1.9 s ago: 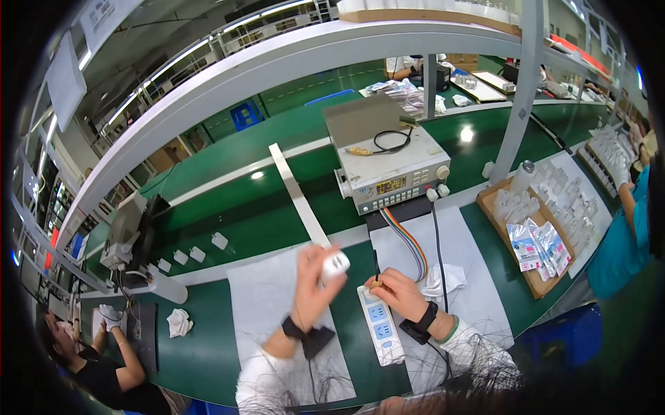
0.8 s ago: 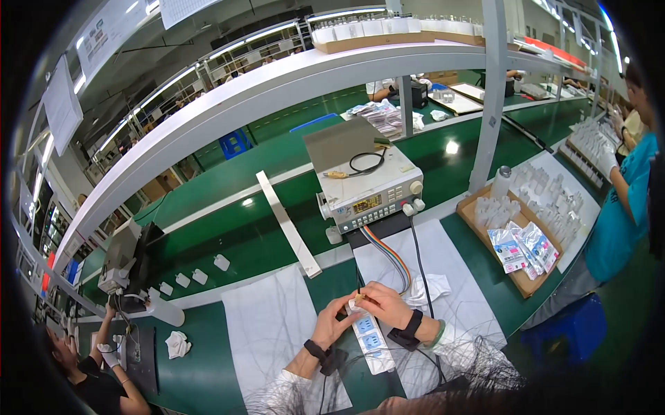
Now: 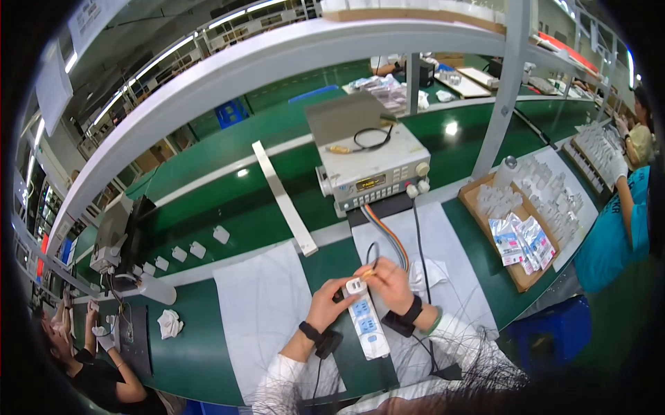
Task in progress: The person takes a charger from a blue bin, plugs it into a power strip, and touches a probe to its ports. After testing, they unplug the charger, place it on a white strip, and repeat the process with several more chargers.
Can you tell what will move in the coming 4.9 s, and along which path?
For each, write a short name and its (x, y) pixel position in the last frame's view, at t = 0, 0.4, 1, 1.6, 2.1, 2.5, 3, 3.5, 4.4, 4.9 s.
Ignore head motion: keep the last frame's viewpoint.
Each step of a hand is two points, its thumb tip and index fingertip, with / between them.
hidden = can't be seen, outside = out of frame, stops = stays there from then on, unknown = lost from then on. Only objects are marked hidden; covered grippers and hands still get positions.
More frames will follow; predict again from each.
white USB charger: (355, 286) (355, 286) (355, 286) (355, 286) (355, 286) (355, 286) (355, 287) (320, 227) (337, 219) (337, 219)
white USB charger: (220, 234) (220, 234) (226, 228) (277, 254) (368, 325) stops
white USB charger: (197, 250) (197, 250) (197, 250) (197, 250) (197, 250) (197, 250) (197, 250) (197, 250) (251, 225) (350, 283)
yellow test probe with black cable: (369, 273) (361, 279) (357, 284) (353, 284) (350, 283) (350, 283) (376, 314) (377, 319) (373, 322) (370, 320)
left hand: (354, 299)/(349, 281) (358, 299)/(354, 279) (261, 230)/(263, 225) (282, 269)/(277, 250) (365, 330)/(365, 313) (340, 299)/(336, 281) (353, 299)/(350, 280) (323, 235)/(323, 214) (246, 227)/(245, 221) (349, 295)/(346, 274)
right hand: (362, 282)/(359, 277) (360, 284)/(360, 280) (354, 290)/(351, 282) (351, 292)/(347, 284) (346, 290)/(345, 280) (349, 288)/(347, 280) (373, 320)/(368, 313) (372, 327)/(371, 319) (370, 328)/(367, 321) (366, 328)/(364, 320)

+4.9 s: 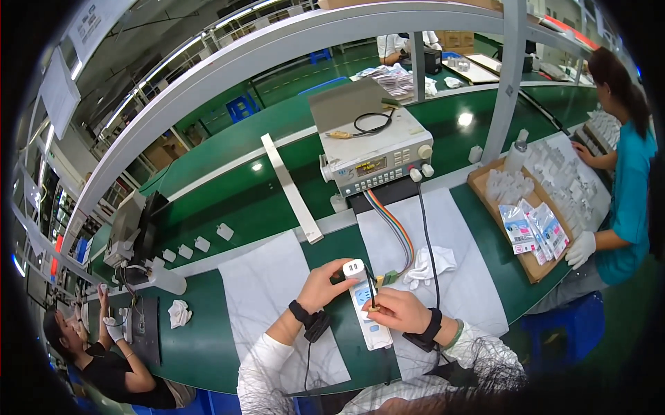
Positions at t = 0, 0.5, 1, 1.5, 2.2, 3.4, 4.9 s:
white USB charger: (370, 311) (370, 311) (377, 312) (344, 282) (339, 200) stops
white USB charger: (224, 231) (224, 231) (224, 231) (224, 231) (224, 231) (372, 313) (366, 314)
yellow test probe with black cable: (374, 308) (374, 308) (381, 270) (367, 266) (370, 270) (362, 268) (380, 310)
left hand: (356, 282)/(353, 261) (355, 304)/(355, 283) (378, 322)/(383, 303) (354, 299)/(352, 275) (282, 199)/(282, 198) (366, 320)/(368, 296) (363, 287)/(361, 267)
right hand: (370, 316)/(369, 308) (372, 314)/(371, 307) (381, 279)/(379, 274) (364, 272)/(362, 263) (368, 278)/(364, 268) (361, 273)/(358, 265) (378, 314)/(375, 306)

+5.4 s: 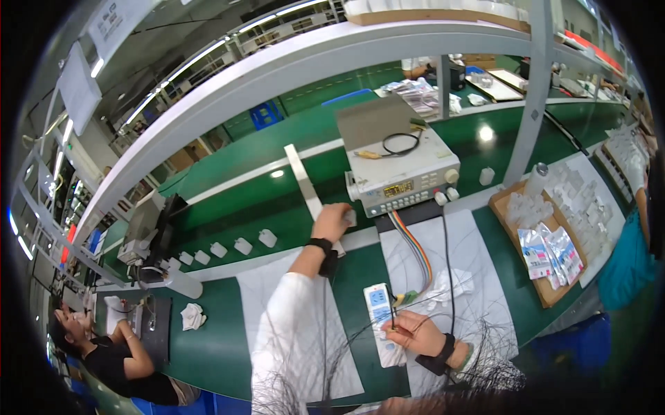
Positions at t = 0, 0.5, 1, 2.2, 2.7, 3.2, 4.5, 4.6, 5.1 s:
white USB charger: (349, 217) (467, 183) stops
white USB charger: (386, 334) (386, 334) (386, 334) (384, 329) (349, 221) (369, 223) (369, 223) (369, 223) hidden
white USB charger: (267, 238) (313, 260) (372, 285) (376, 293) stops
yellow test probe with black cable: (392, 330) (391, 331) (394, 325) (391, 283) (382, 288) (379, 291) (382, 286) (390, 280) (398, 321)
left hand: (345, 222)/(348, 207) (271, 234)/(269, 232) (372, 295)/(372, 277) (391, 339)/(396, 318) (348, 225)/(352, 211) (273, 234)/(272, 236) (375, 307)/(374, 284) (378, 303)/(377, 281) (381, 302)/(382, 281)
right hand: (385, 339)/(383, 325) (386, 341)/(383, 330) (390, 335)/(387, 326) (387, 289)/(385, 282) (380, 294)/(381, 285) (377, 296)/(376, 288) (380, 291)/(379, 283) (387, 288)/(386, 281) (396, 328)/(396, 323)

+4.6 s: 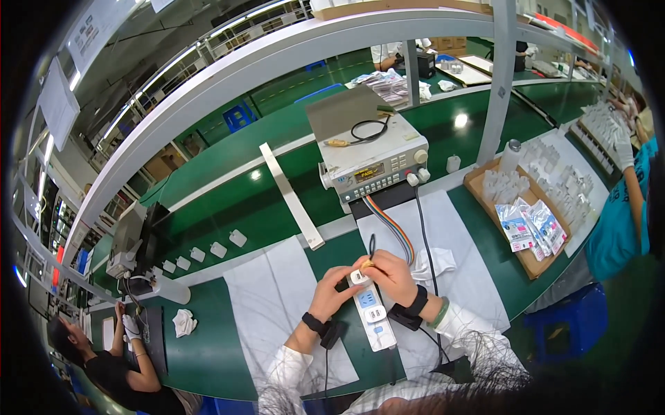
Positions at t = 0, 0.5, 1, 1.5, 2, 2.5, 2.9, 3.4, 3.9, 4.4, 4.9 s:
white USB charger: (359, 277) (355, 275) (318, 207) (330, 205) stops
white USB charger: (375, 313) (375, 313) (375, 313) (375, 313) (375, 313) (375, 313) (374, 312) (363, 309) (319, 214) (312, 222) (312, 222)
white USB charger: (237, 238) (237, 238) (237, 238) (286, 249) (339, 260) (354, 277) stops
white USB charger: (218, 249) (218, 249) (218, 249) (218, 249) (218, 249) (218, 249) (218, 249) (218, 249) (218, 249) (237, 234) (275, 367)
yellow test probe with black cable: (367, 265) (379, 304) (376, 311) (374, 317) (377, 311) (378, 310) (393, 297) (367, 268) (361, 275) (350, 272) (353, 270)
left hand: (359, 290)/(355, 268) (362, 288)/(360, 268) (324, 212)/(319, 195) (252, 232)/(250, 231) (342, 273)/(339, 251) (353, 287)/(347, 264) (378, 325)/(380, 304) (376, 325)/(379, 303) (321, 223)/(320, 210) (242, 240)/(239, 227) (321, 314)/(312, 297)
right hand: (365, 273)/(363, 266) (378, 312)/(378, 307) (372, 318)/(374, 310) (371, 324)/(373, 315) (373, 319)/(374, 310) (375, 319)/(373, 309) (381, 301)/(378, 293) (364, 275)/(364, 270) (358, 283)/(360, 272) (350, 279)/(348, 272) (355, 255)/(351, 250)

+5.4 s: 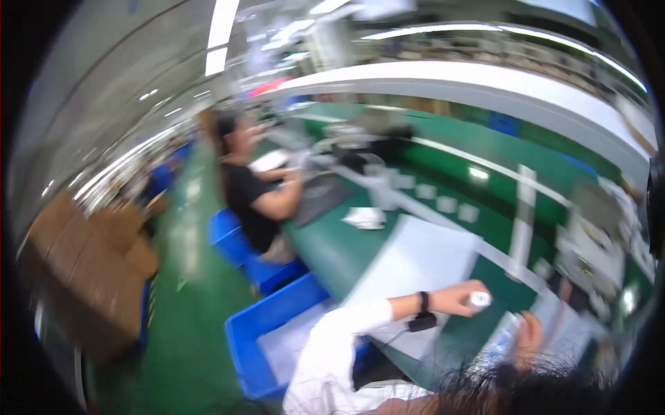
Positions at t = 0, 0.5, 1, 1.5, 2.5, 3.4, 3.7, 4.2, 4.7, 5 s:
white USB charger: (516, 316) (516, 316) (516, 316) (513, 319) (530, 256) (553, 260) stops
white USB charger: (479, 300) (519, 339) (504, 348) (496, 348) (496, 348) (496, 348) (496, 348) (494, 351) (516, 288) (533, 255)
white USB charger: (469, 213) (469, 213) (469, 213) (469, 213) (469, 213) (519, 307) (516, 319) stops
yellow test probe with black cable: (515, 313) (518, 314) (513, 315) (525, 324) (492, 353) (491, 353) (490, 354) (518, 347) (516, 323) (512, 321)
left hand: (473, 314)/(487, 300) (484, 351)/(500, 336) (478, 358)/(496, 345) (492, 331)/(505, 318) (523, 255)/(532, 244) (502, 316)/(510, 302) (499, 331)/(512, 316) (475, 363)/(493, 351) (502, 303)/(514, 286) (528, 261)/(533, 246)
right hand: (525, 328)/(524, 321) (514, 319)/(520, 312) (509, 321)/(515, 313) (522, 323)/(524, 319) (484, 356)/(491, 347) (485, 357)/(491, 348) (484, 357)/(490, 348) (512, 346)/(516, 339) (510, 325)/(516, 319) (507, 322)/(512, 315)

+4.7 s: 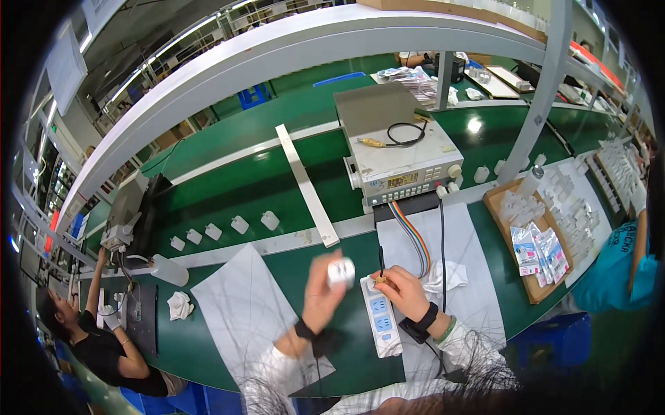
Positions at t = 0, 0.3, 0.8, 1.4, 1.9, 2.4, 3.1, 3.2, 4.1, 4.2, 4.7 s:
white USB charger: (340, 272) (340, 205) (360, 202) hidden hidden hidden hidden hidden hidden hidden hidden
white USB charger: (270, 220) (270, 220) (270, 220) (270, 220) (270, 220) (270, 220) (270, 220) (270, 220) (246, 277) (244, 282) (234, 308)
white sheet of paper: (255, 316) (255, 316) (249, 328) (280, 338) (289, 308) (285, 338) (287, 355) (283, 359) (291, 349) (288, 348) (297, 349)
left hand: (346, 282)/(341, 259) (342, 210)/(336, 193) (292, 332)/(274, 304) (320, 344)/(320, 316) (289, 229)/(291, 211) (297, 367)/(302, 338) (332, 398)/(322, 362) (332, 398)/(320, 366) (327, 381)/(322, 360) (322, 379)/(318, 356) (330, 401)/(334, 370)
right hand: (376, 287)/(376, 276) (370, 289)/(368, 278) (372, 288)/(371, 277) (373, 287)/(371, 277) (374, 288)/(372, 277) (372, 288)/(369, 278) (324, 353)/(306, 332) (318, 345)/(296, 326) (299, 226)/(288, 208) (305, 215)/(295, 201) (280, 289)/(283, 274)

